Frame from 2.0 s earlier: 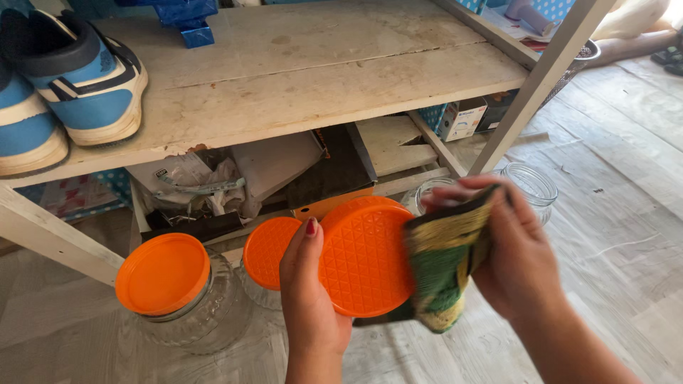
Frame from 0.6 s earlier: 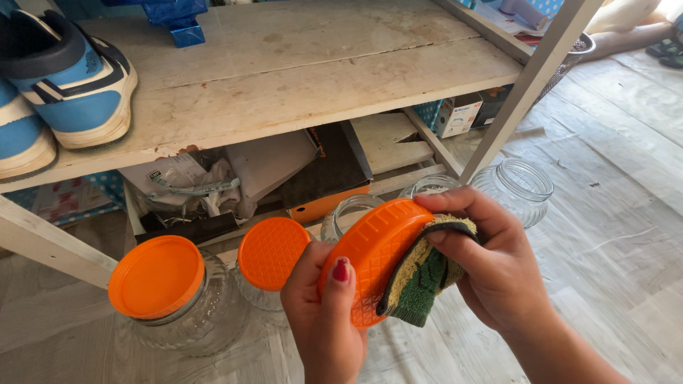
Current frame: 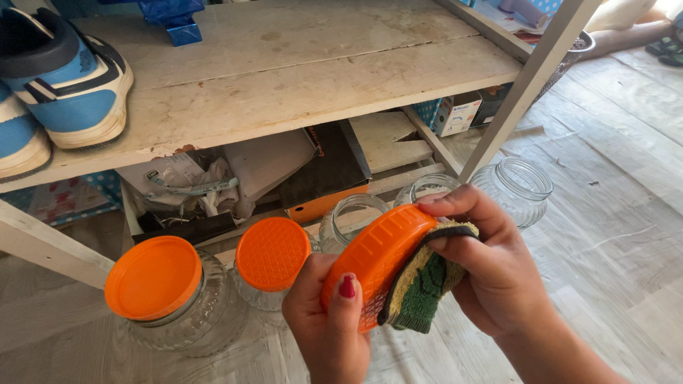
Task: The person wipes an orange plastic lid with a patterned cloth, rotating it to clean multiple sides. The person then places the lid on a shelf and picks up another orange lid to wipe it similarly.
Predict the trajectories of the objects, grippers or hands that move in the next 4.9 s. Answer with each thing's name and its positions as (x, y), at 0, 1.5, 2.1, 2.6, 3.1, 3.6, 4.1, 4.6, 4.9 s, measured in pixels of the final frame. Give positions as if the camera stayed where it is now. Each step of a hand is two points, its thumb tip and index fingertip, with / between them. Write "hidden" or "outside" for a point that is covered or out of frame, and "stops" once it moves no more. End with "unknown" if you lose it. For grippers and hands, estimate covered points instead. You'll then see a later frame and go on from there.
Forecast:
orange plastic lid with grid pattern: (379, 261) (382, 263) (373, 256) (376, 257) (381, 263) (388, 268) (389, 270) (391, 269) (396, 269)
green and yellow patterned cloth: (424, 279) (428, 282) (418, 275) (419, 276) (425, 283) (434, 273) (428, 272) (471, 248) (480, 297)
left hand: (350, 276)/(356, 278) (350, 256)/(354, 282) (323, 251)/(339, 268) (332, 258)/(345, 275) (340, 272)/(353, 280) (356, 277)/(371, 292) (359, 284)/(379, 290) (328, 273)/(355, 282) (326, 274)/(353, 278)
right hand: (436, 239)/(436, 212) (432, 235)/(439, 214) (423, 243)/(413, 206) (426, 236)/(416, 206) (440, 246)/(441, 217) (441, 228)/(433, 205) (435, 224)/(432, 217) (510, 192)/(501, 177) (490, 227)/(483, 204)

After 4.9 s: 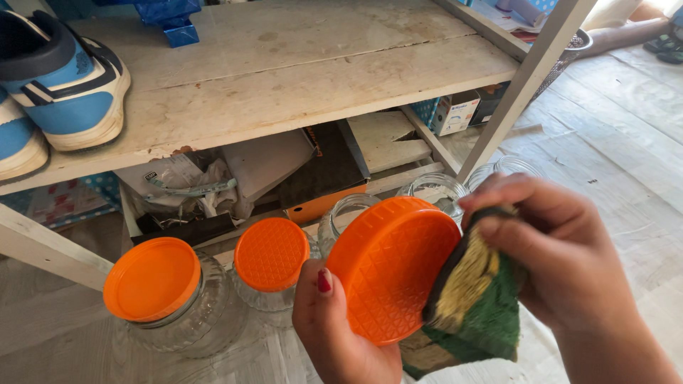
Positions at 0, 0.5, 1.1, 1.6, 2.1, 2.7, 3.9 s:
green and yellow patterned cloth: (475, 297) (457, 295) (463, 296) (451, 294) (433, 281) (432, 264) (442, 292)
left hand: (322, 275)/(349, 279) (360, 295)/(373, 288) (371, 304)/(375, 291) (365, 282)/(371, 287) (348, 271)/(364, 281) (326, 263)/(357, 260) (355, 270)/(362, 292)
right hand: (484, 226)/(477, 204) (459, 246)/(464, 225) (459, 248)/(473, 231) (456, 237)/(434, 203) (434, 226)/(415, 197) (449, 203)/(428, 183) (453, 252)/(446, 212)

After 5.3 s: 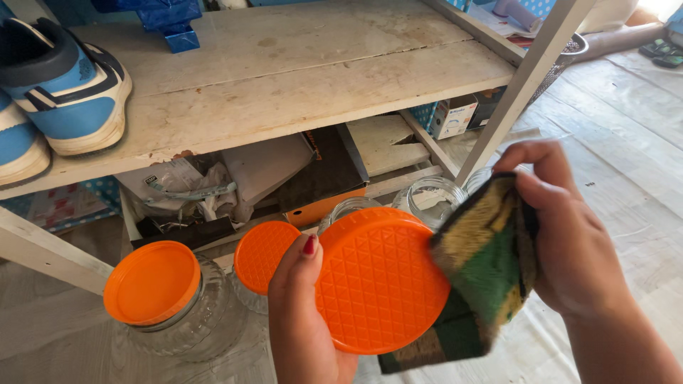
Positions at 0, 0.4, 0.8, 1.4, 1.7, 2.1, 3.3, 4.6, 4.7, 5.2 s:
orange plastic lid with grid pattern: (380, 281) (381, 281) (391, 281) (399, 279) (397, 283) (404, 291) (411, 295) (378, 268) (376, 269) (382, 281)
green and yellow patterned cloth: (480, 272) (501, 249) (460, 313) (463, 311) (463, 308) (470, 308) (479, 313) (425, 306) (425, 304) (457, 282)
left hand: (307, 249)/(334, 235) (312, 246)/(338, 249) (350, 255)/(354, 284) (383, 294)/(380, 308) (383, 301)/(378, 312) (387, 313)/(384, 313) (401, 322)/(383, 324) (351, 253)/(359, 286) (350, 248)/(355, 283) (332, 243)/(356, 234)
right hand: (523, 187)/(507, 168) (528, 236)/(521, 234) (489, 271)/(462, 253) (465, 260)/(491, 237) (466, 264)/(493, 237) (469, 268)/(500, 239) (464, 281)/(472, 234) (437, 250)/(422, 225) (438, 241)/(421, 222) (476, 191)/(468, 182)

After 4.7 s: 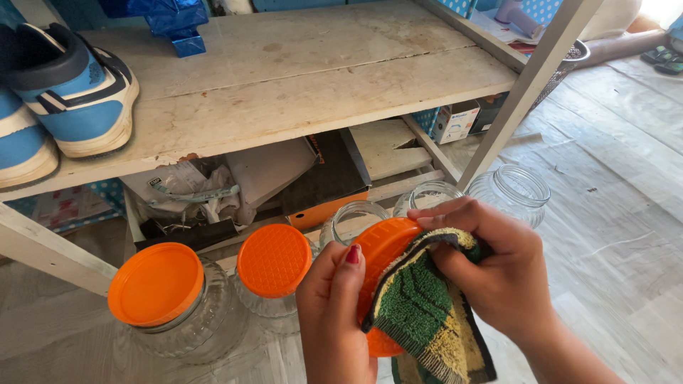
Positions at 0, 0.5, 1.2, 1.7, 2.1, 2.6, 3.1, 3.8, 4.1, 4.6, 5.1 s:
orange plastic lid with grid pattern: (381, 272) (386, 284) (399, 286) (396, 281) (386, 282) (385, 277) (377, 270) (379, 291) (376, 293) (374, 279) (379, 273)
green and yellow patterned cloth: (429, 307) (460, 286) (531, 283) (452, 305) (443, 309) (431, 294) (423, 297) (451, 302) (437, 304) (428, 322) (420, 311)
left hand: (355, 251)/(359, 286) (337, 245)/(361, 237) (332, 249)/(352, 249) (388, 266)/(387, 296) (398, 281)/(387, 309) (396, 275)/(390, 304) (390, 268)/(389, 296) (354, 246)/(353, 282) (357, 246)/(352, 283) (386, 264)/(391, 290) (391, 258)/(395, 289)
right hand: (442, 245)/(426, 226) (480, 196)/(472, 187) (545, 202)/(492, 208) (470, 268)/(450, 240) (472, 275)/(432, 234) (463, 269)/(436, 233) (456, 272)/(426, 237) (438, 261)/(431, 219) (436, 275)/(403, 227) (435, 293)/(410, 253) (446, 294)/(421, 246)

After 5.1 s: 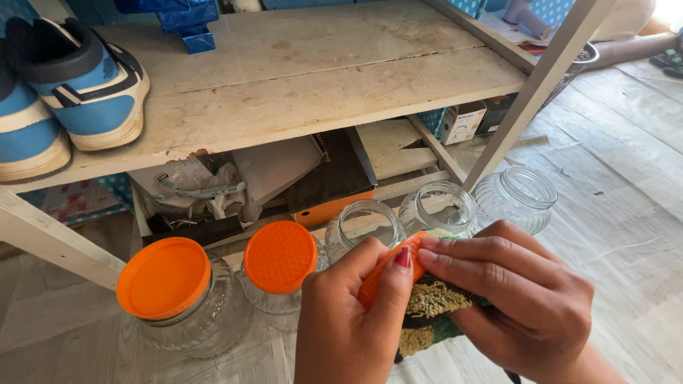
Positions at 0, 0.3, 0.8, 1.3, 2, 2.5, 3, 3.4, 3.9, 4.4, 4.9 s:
orange plastic lid with grid pattern: (390, 272) (389, 271) (378, 279) (374, 277) (381, 284) (378, 203) (372, 217) (369, 217) (337, 233) (303, 235) (314, 247)
green and yellow patterned cloth: (432, 311) (425, 301) (410, 304) (395, 296) (423, 300) (417, 303) (405, 300) (416, 261) (463, 219) (357, 263) (368, 267)
left hand: (402, 258)/(405, 289) (395, 254)/(393, 291) (378, 243)/(380, 280) (377, 244)/(375, 278) (372, 247)/(375, 279) (334, 241)/(348, 227) (244, 209)/(324, 191) (368, 226)/(352, 207) (310, 255)/(306, 210) (296, 282)/(294, 220) (327, 278)/(315, 263)
right hand: (458, 295)/(433, 246) (448, 294)/(432, 249) (428, 286)/(408, 243) (409, 288)/(404, 247) (431, 278)/(406, 225) (430, 254)/(439, 200) (405, 255)/(400, 201) (430, 231)/(434, 172) (449, 80)/(418, 94) (361, 226)/(336, 159) (356, 212)/(325, 183)

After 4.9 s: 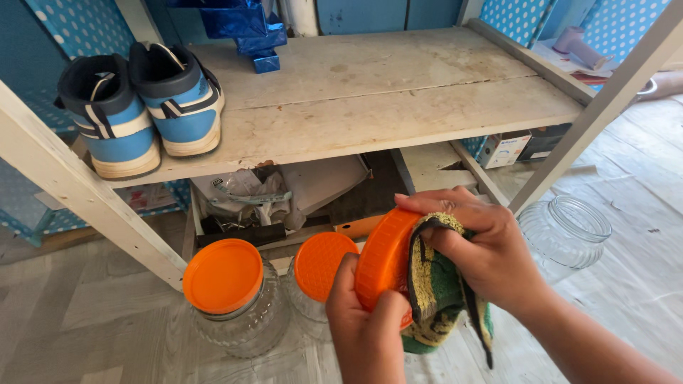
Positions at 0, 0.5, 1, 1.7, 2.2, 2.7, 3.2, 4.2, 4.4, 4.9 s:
orange plastic lid with grid pattern: (387, 262) (392, 267) (387, 271) (402, 266) (399, 266) (388, 266) (380, 266) (376, 265) stops
green and yellow patterned cloth: (440, 286) (436, 280) (454, 278) (456, 289) (456, 287) (443, 285) (433, 287) (422, 289) stops
left hand: (399, 293)/(388, 277) (404, 297)/(394, 284) (382, 297)/(371, 265) (408, 317)/(398, 289) (411, 317)/(401, 288) (407, 309)/(396, 284) (400, 303)/(389, 282) (389, 292)/(382, 275) (387, 294)/(380, 272) (386, 296)/(377, 283)
right hand: (429, 234)/(402, 205) (430, 211)/(407, 202) (446, 235)/(453, 219) (450, 255)/(420, 196) (456, 257)/(419, 197) (442, 250)/(410, 210) (425, 246)/(398, 215) (415, 236)/(391, 217) (410, 241)/(388, 220) (412, 241)/(388, 220)

